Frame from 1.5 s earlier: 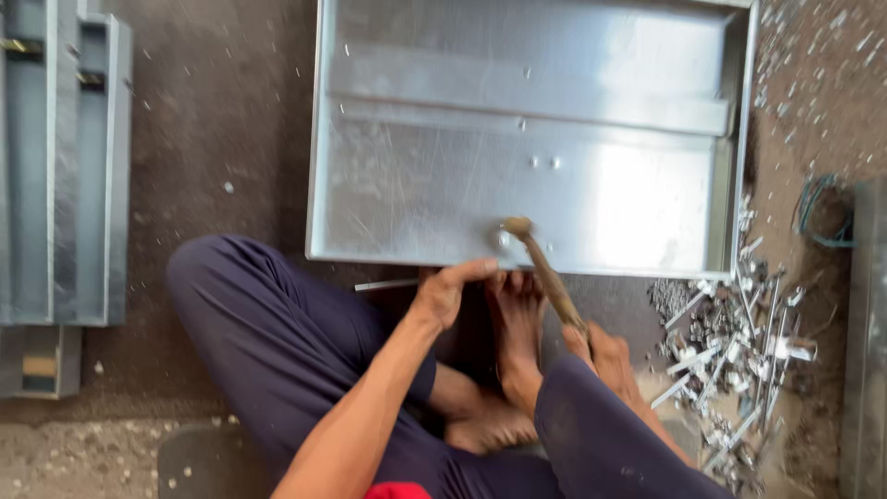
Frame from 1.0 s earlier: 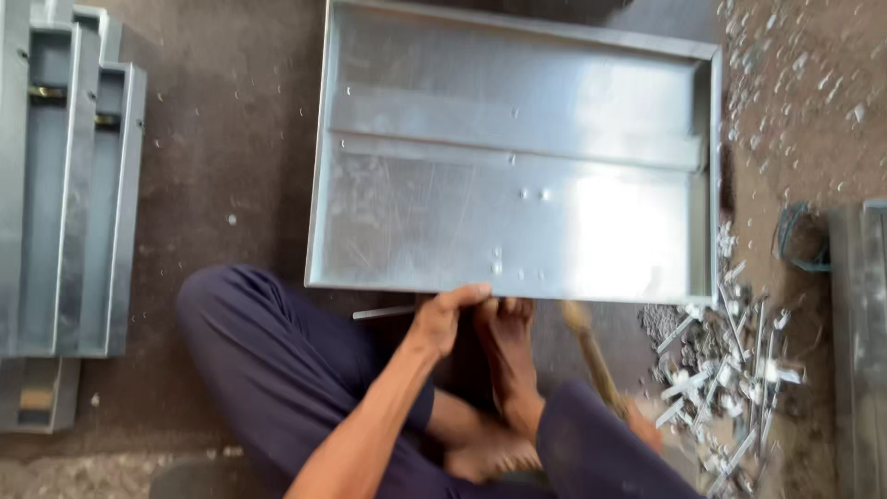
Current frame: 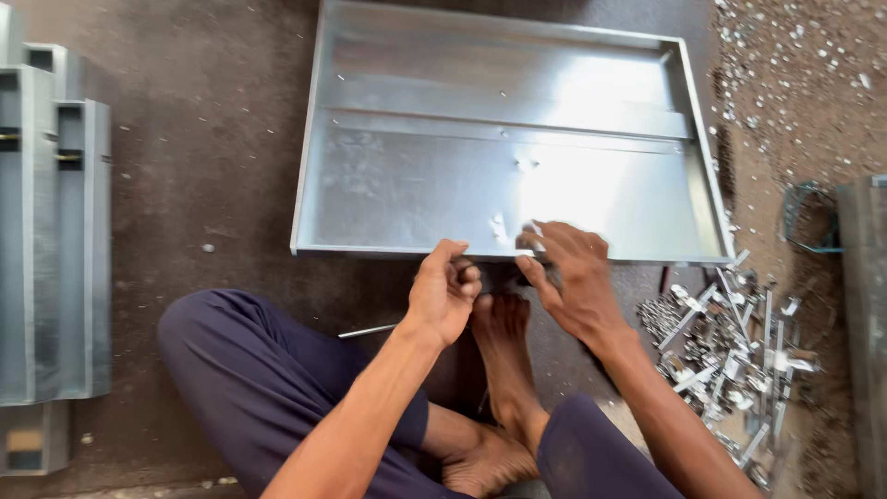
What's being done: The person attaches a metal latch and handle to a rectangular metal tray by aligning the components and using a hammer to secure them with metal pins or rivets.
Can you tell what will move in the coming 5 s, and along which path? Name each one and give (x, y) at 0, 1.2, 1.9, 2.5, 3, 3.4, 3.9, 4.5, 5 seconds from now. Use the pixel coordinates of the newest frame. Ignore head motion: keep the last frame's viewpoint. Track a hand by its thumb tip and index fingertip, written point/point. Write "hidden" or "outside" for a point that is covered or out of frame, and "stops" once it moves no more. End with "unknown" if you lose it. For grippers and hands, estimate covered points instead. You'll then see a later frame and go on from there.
rectangular metal tray: (506, 139) (504, 119) (520, 115) (513, 146) (524, 22) (416, 228) (581, 161) (529, 167) (529, 167)
wooden-handled hammer: hidden (567, 283) (654, 343) (607, 347) (649, 366) stops
metal sliding bolt latch with handle: (374, 330) (374, 330) (374, 330) (374, 330) (374, 330) (380, 321) (385, 312) (319, 239) (316, 211)
left hand: (459, 240)/(454, 253) (373, 213)/(339, 197) (375, 216)/(346, 194) (416, 294)/(403, 209) (319, 123)/outside (221, 348)/(268, 330) (453, 326)/(456, 306) (355, 234)/(360, 225) (358, 181)/(355, 179)
right hand: (526, 261)/(534, 227) (586, 349)/(579, 344) (567, 333)/(563, 303) (635, 371)/(649, 354) (575, 359)/(578, 342) (556, 388)/(549, 369) (540, 336)/(530, 322) (759, 306)/(743, 311) (728, 234)/(731, 235)

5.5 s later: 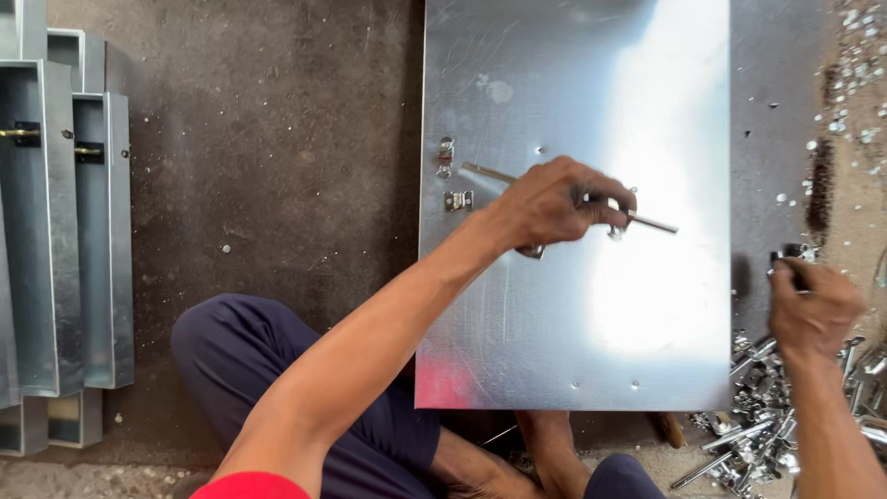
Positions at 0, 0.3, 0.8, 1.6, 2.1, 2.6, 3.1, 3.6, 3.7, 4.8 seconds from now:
rectangular metal tray: (575, 187) (575, 187) (575, 187) (575, 187) (575, 187) (575, 187) (589, 204) (651, 258) (805, 298) (505, 190)
metal sliding bolt latch with handle: (561, 202) (547, 176) (524, 166) (529, 164) (531, 164) (540, 170) (540, 171) (679, 169) outside (561, 351)
left hand: (624, 221)/(636, 217) (609, 182)/(611, 182) (552, 159)/(545, 147) (556, 155)/(551, 148) (497, 138)/(496, 119) (431, 207)/(419, 186) (457, 238)/(443, 170) (618, 440)/(605, 204) outside (497, 268)/(499, 255)
right hand: (792, 276)/(791, 269) (789, 238)/(791, 231) (584, 134)/(581, 135) (566, 141)/(566, 134) (581, 166)/(576, 157) (570, 180)/(599, 154) (565, 192)/(565, 168) (717, 223)/(722, 181) outside (591, 288)/(535, 263)

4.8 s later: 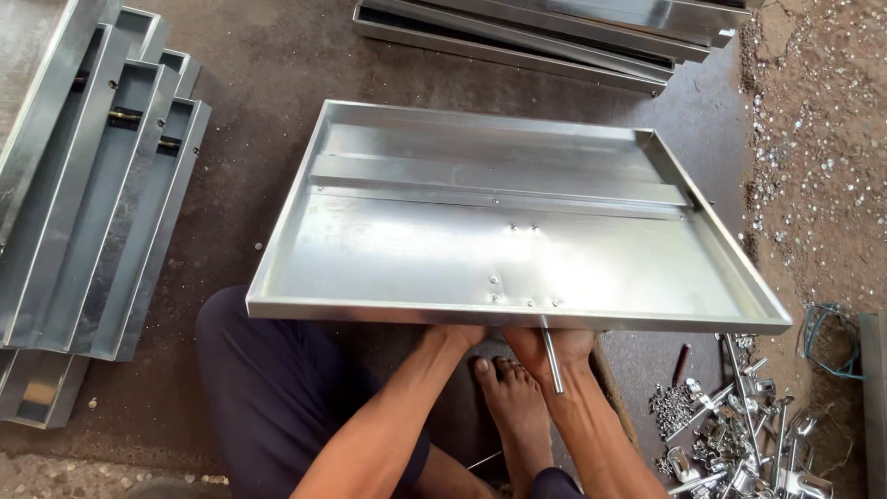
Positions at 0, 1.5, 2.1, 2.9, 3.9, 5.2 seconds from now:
rectangular metal tray: (506, 215) (480, 177) (485, 168) (482, 166) (522, 176) (544, 168)
wooden-handled hammer: (614, 395) (645, 385) (591, 231) (584, 238) (688, 221) (799, 319)
metal sliding bolt latch with handle: (552, 353) (516, 334) (507, 321) (500, 317) (545, 332) (566, 303)
left hand: (498, 277)/(498, 271) (464, 234)/(475, 233) (460, 209)/(471, 205) (462, 206)/(470, 202) (503, 251)/(508, 243) (495, 268)/(554, 235)
right hand: (580, 267)/(536, 253) (658, 434)/(664, 432) (591, 297)/(578, 310) (585, 289)/(581, 310) (621, 290)/(640, 291) (698, 318)/(668, 323)

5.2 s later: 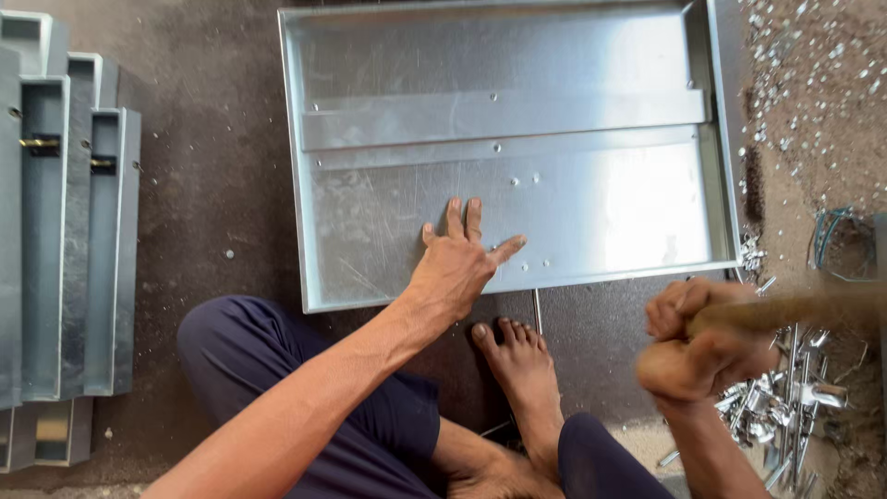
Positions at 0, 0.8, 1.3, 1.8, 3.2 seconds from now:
rectangular metal tray: (506, 152) (514, 151) outside hidden hidden
wooden-handled hammer: (790, 308) (606, 371) (620, 337) stops
metal sliding bolt latch with handle: (538, 309) (538, 309) outside hidden hidden
left hand: (462, 277)/(521, 233) (469, 285)/(518, 236) (687, 322)/(728, 282) unknown
right hand: (680, 317)/(650, 319) (622, 425)/(627, 428) outside outside (742, 65)/(753, 43)

